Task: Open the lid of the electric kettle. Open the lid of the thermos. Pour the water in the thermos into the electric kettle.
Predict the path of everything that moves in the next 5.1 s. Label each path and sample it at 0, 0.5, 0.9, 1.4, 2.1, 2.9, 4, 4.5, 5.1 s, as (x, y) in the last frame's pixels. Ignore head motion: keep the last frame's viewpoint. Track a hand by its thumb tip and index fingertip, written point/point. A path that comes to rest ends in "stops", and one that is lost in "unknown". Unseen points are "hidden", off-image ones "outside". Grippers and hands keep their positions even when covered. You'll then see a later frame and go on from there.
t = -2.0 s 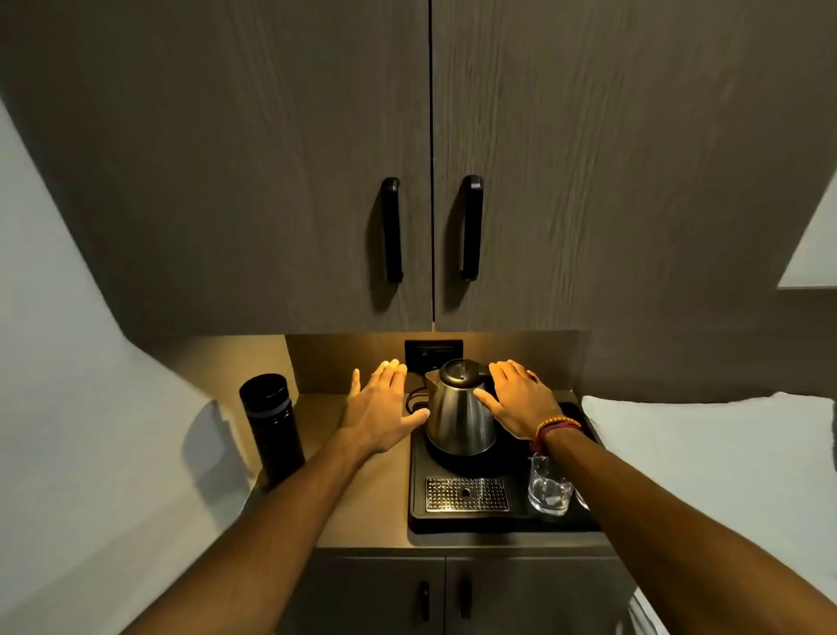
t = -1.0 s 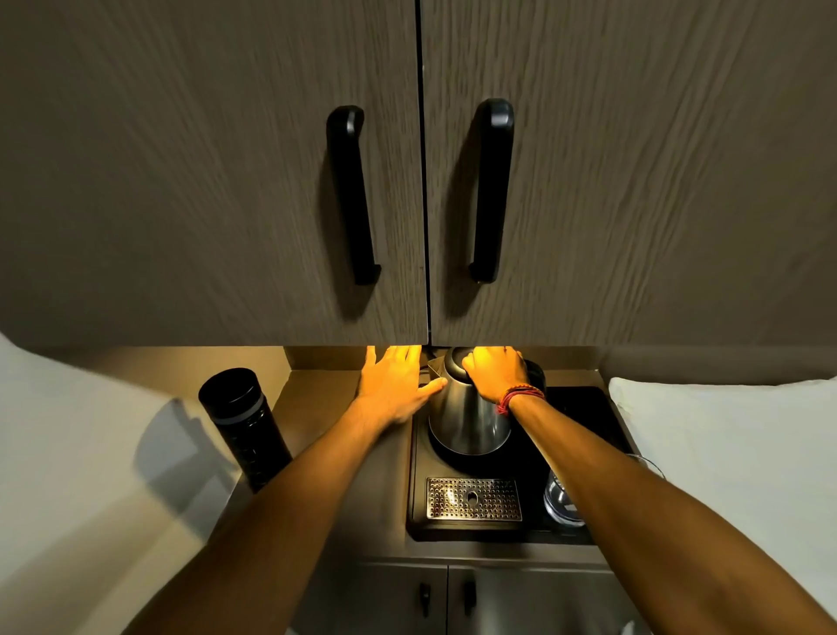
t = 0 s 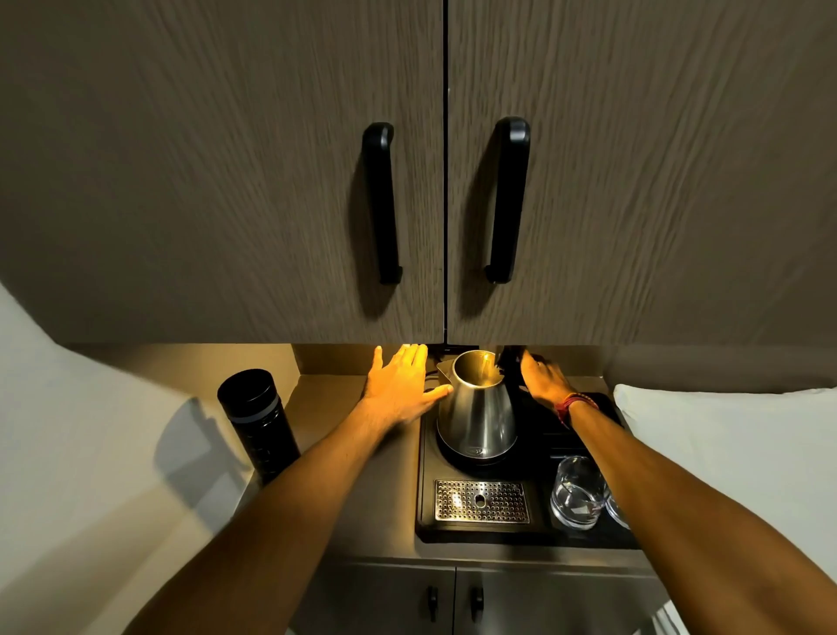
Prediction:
stainless steel electric kettle: (476, 410) (438, 393) (376, 415) (349, 443) stops
black thermos bottle: (265, 435) (265, 435) (265, 435) (265, 435) (265, 435) (265, 435) (265, 435) (270, 454) (275, 456)
round black thermos lid: (247, 391) (247, 391) (247, 391) (258, 385) (255, 384) (339, 486) (351, 517) stops
left hand: (448, 384)/(422, 341) (405, 360)/(377, 337) (323, 357)/(291, 329) (276, 400)/(248, 368) (281, 396)/(239, 360) (355, 512)/(342, 463) (300, 426)/(268, 406) (293, 437)/(259, 410) (304, 434)/(268, 415)
right hand: (523, 352)/(516, 376) (493, 373)/(489, 380) (406, 361)/(417, 378) (374, 390)/(374, 367) (369, 384)/(383, 370) (375, 395)/(379, 371) (369, 403)/(368, 374) (375, 409)/(369, 375) (371, 401)/(369, 376)

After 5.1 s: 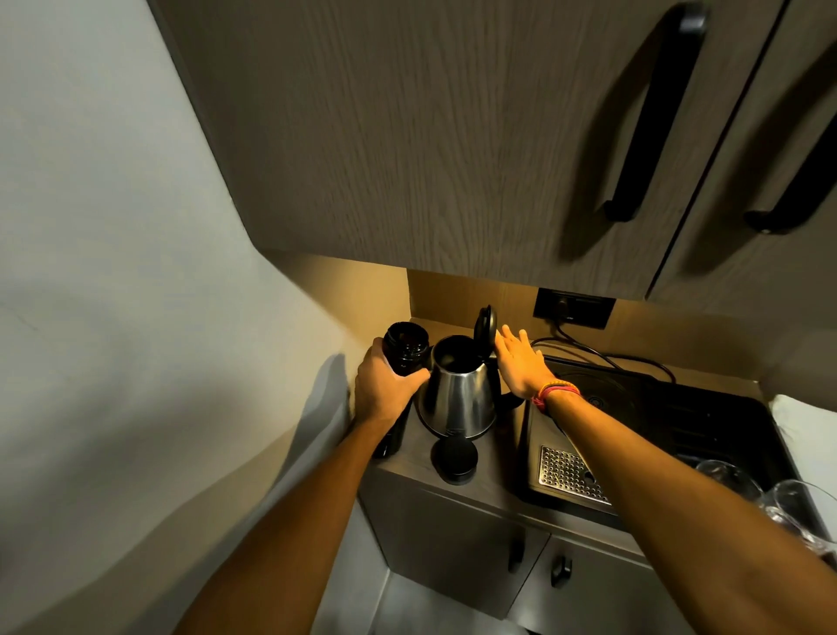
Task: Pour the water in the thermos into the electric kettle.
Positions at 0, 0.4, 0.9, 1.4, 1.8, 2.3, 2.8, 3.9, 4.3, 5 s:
black thermos bottle: (399, 386) (411, 377) (430, 372) (441, 367) (438, 370) (435, 369) (434, 369) (427, 364) stops
left hand: (430, 372)/(397, 348) (433, 378)/(396, 350) (438, 378)/(405, 347) (439, 381)/(411, 349) stops

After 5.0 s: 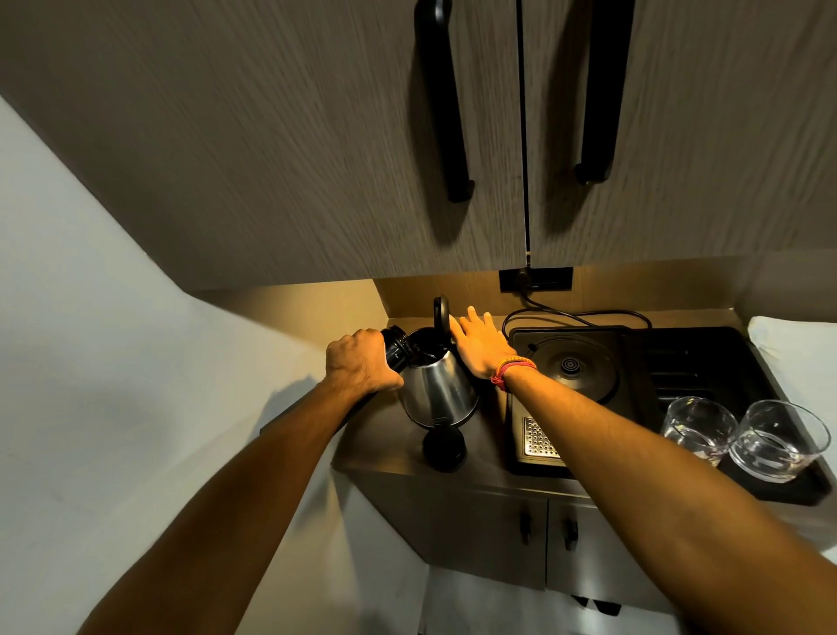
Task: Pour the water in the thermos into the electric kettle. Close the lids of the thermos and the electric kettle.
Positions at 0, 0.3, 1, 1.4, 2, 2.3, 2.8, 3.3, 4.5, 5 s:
stainless steel electric kettle: (438, 381) (438, 381) (438, 381) (438, 381) (430, 379) (423, 382) (422, 391) stops
black thermos bottle: (377, 361) (383, 362) (358, 382) (361, 386) (358, 380) stops
round black thermos lid: (443, 448) (443, 448) (443, 448) (443, 448) (443, 448) (445, 444) (420, 412) (333, 328) stops
left hand: (395, 378)/(377, 350) (406, 373)/(380, 347) (377, 366)/(339, 350) (382, 373)/(345, 358) (427, 437)/(400, 422) (456, 448)/(426, 417) (437, 417)/(411, 385) (348, 326)/(316, 310) (381, 334)/(381, 287) (426, 388)/(410, 327)
right hand: (454, 335)/(454, 320) (453, 335)/(457, 323) (454, 346)/(451, 316) (448, 344)/(449, 315) (416, 338)/(451, 330) (413, 342)/(443, 320) (418, 346)/(427, 314) (360, 375)/(366, 326) (379, 377)/(381, 329) (420, 368)/(424, 324)

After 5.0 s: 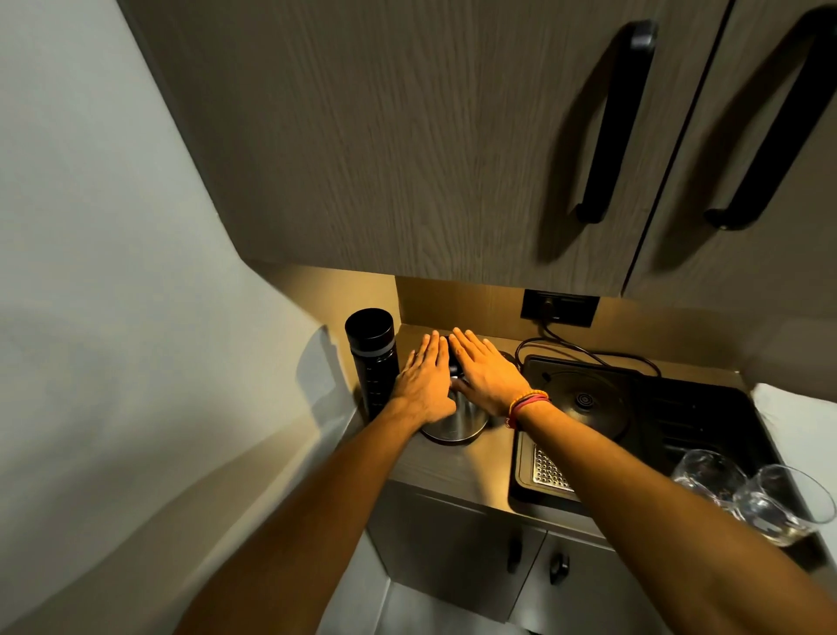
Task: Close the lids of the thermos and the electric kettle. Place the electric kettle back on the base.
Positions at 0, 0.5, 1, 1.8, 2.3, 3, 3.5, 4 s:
stainless steel electric kettle: (456, 403) (456, 403) (455, 394) (491, 371) (602, 380) (605, 384) (611, 386) (616, 390)
left hand: (447, 400)/(441, 336) (450, 403)/(442, 339) (463, 399)/(438, 330) (509, 375)/(477, 321) (627, 387)/(585, 328) (632, 390)/(590, 327) (639, 387)/(593, 315) (614, 388)/(594, 322)
right hand: (446, 379)/(454, 336) (445, 378)/(453, 337) (485, 375)/(484, 354) (537, 341)/(531, 327) (661, 358)/(652, 343) (664, 362)/(652, 344) (693, 384)/(676, 329) (682, 389)/(694, 337)

